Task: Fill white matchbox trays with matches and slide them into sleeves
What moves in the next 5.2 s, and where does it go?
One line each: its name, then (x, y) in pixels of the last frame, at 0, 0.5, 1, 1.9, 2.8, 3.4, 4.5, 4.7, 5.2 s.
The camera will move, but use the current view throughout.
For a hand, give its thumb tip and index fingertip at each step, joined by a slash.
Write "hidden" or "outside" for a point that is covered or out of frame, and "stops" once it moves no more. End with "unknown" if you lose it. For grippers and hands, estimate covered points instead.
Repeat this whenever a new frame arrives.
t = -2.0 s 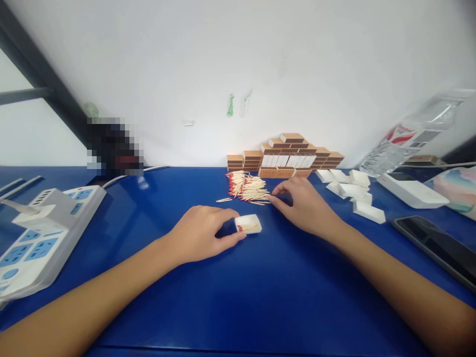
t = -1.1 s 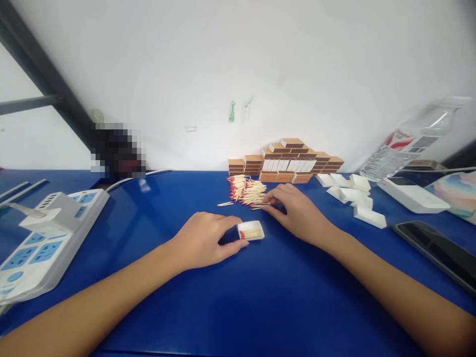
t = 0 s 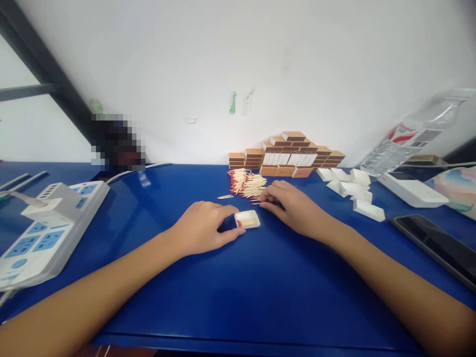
white matchbox tray: (247, 219) (246, 218) (251, 231) (242, 219) stops
left hand: (242, 231)/(239, 218) (240, 229)/(236, 218) (244, 241)/(240, 230) (238, 229)/(235, 220) (242, 233)/(240, 221) stops
right hand: (262, 204)/(263, 204) (260, 203)/(263, 209) (238, 198)/(239, 202) (248, 206)/(250, 212) (264, 190)/(265, 194) (265, 198)/(267, 202) (261, 214)/(263, 218) (259, 215)/(262, 221) (262, 208)/(262, 210)

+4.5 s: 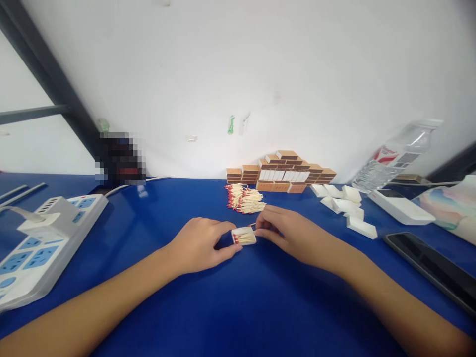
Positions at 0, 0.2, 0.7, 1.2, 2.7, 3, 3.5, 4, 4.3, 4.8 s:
white matchbox tray: (243, 236) (243, 236) (243, 236) (242, 235) (244, 237) (242, 234) (249, 244) (245, 241) (246, 241) (242, 233)
red-tipped match: hidden hidden hidden hidden (251, 210) (248, 221) hidden hidden hidden hidden
red-tipped match: hidden hidden hidden hidden hidden hidden (257, 213) (257, 212) (258, 212) (245, 227)
left hand: (239, 245)/(238, 233) (239, 246)/(238, 234) (239, 245)/(238, 233) (238, 244)/(235, 233) (240, 248)/(238, 233) (237, 244)/(236, 232) (242, 254)/(243, 236) (241, 252)/(241, 235) (241, 252)/(240, 236) (237, 244)/(236, 231)
right hand: (258, 229)/(261, 233) (257, 230)/(259, 236) (259, 222)/(260, 225) (256, 223)/(257, 228) (258, 209)/(262, 213) (256, 219)/(256, 223) (263, 213)/(264, 215) (264, 211)/(266, 214) (266, 210)/(268, 214) (254, 223)/(256, 227)

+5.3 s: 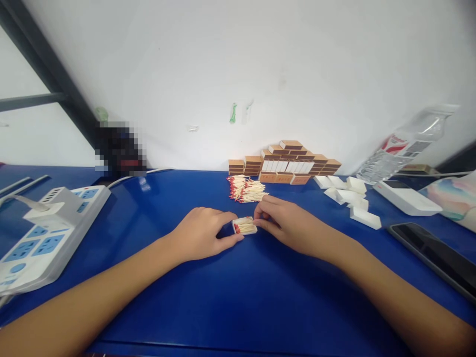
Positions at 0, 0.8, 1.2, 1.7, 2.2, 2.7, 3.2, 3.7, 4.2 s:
red-tipped match: hidden hidden hidden hidden (260, 190) (248, 207) (241, 223) hidden hidden
right hand: (258, 219)/(260, 225) (267, 197)/(269, 201) (260, 197)/(258, 195) (254, 197)/(256, 200) (265, 190)/(266, 192) (254, 207)/(256, 213) (246, 222)/(247, 227) (251, 220)/(249, 225) (241, 222)/(240, 224)

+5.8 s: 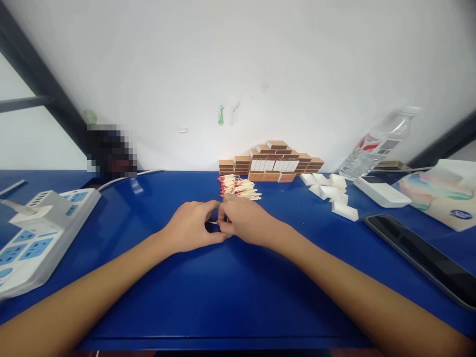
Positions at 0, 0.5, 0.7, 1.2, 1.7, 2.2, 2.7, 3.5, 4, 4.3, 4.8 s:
white matchbox tray: hidden (237, 224) (238, 224) (235, 222) (236, 223) (233, 219) (233, 214) (233, 221) stops
red-tipped match: hidden hidden hidden hidden hidden hidden hidden hidden (245, 197) (247, 193) (234, 216)
left hand: (225, 231)/(215, 221) (235, 231)/(234, 215) (234, 233)/(231, 220) (233, 230)/(227, 220) (233, 231)/(228, 222) (230, 229)/(225, 219) (229, 225)/(225, 217) (229, 229)/(226, 219) stops
right hand: (227, 223)/(226, 226) (245, 218)/(246, 222) (249, 205)/(250, 209) (245, 208)/(248, 213) (242, 202)/(250, 206) (243, 210)/(246, 216) (248, 199)/(251, 204) (258, 192)/(260, 194) (252, 196)/(255, 197) (255, 193)/(260, 195) (238, 217)/(244, 222)

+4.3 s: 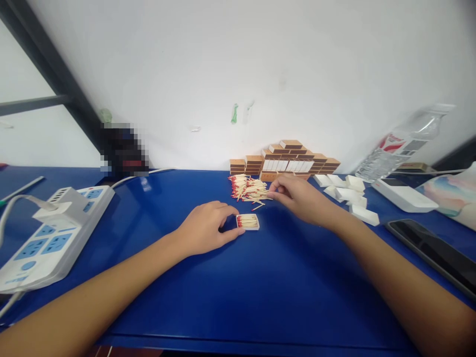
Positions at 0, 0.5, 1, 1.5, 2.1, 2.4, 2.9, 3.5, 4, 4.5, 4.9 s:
red-tipped match: (261, 193) (248, 217) hidden hidden hidden hidden hidden hidden hidden hidden hidden
red-tipped match: (258, 206) (258, 207) (258, 208) (259, 209) (258, 210) (257, 209) (246, 219) hidden hidden hidden hidden
right hand: (269, 194)/(274, 196) (253, 218)/(259, 224) (256, 216)/(259, 222) (267, 205)/(270, 207) (267, 205)/(268, 209) (264, 206)/(267, 211) (253, 219)/(258, 225) (252, 220)/(257, 227) (254, 218)/(253, 222) (252, 219)/(246, 223) (252, 225)/(244, 228)

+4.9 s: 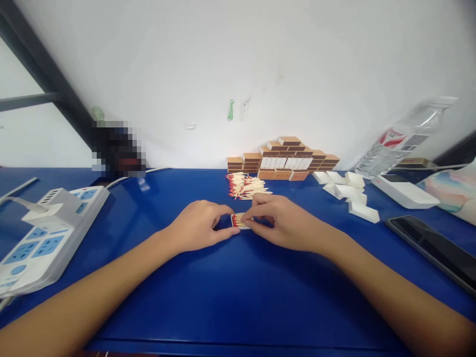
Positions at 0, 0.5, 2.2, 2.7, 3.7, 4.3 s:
white matchbox tray: (242, 221) (243, 221) (237, 197) (237, 193) (238, 193) (234, 218)
brown matchbox sleeve: (318, 152) (318, 152) (331, 138) (258, 179) (255, 184) (240, 206)
left hand: (240, 229)/(235, 219) (239, 230)/(234, 219) (232, 209)/(228, 196) (231, 206)/(228, 190) (236, 209)/(230, 190) (242, 234)/(231, 198)
right hand: (249, 223)/(241, 226) (250, 223)/(243, 228) (331, 140)/(322, 151) (261, 174)/(263, 190) (262, 176)/(258, 179) (248, 199)/(233, 202)

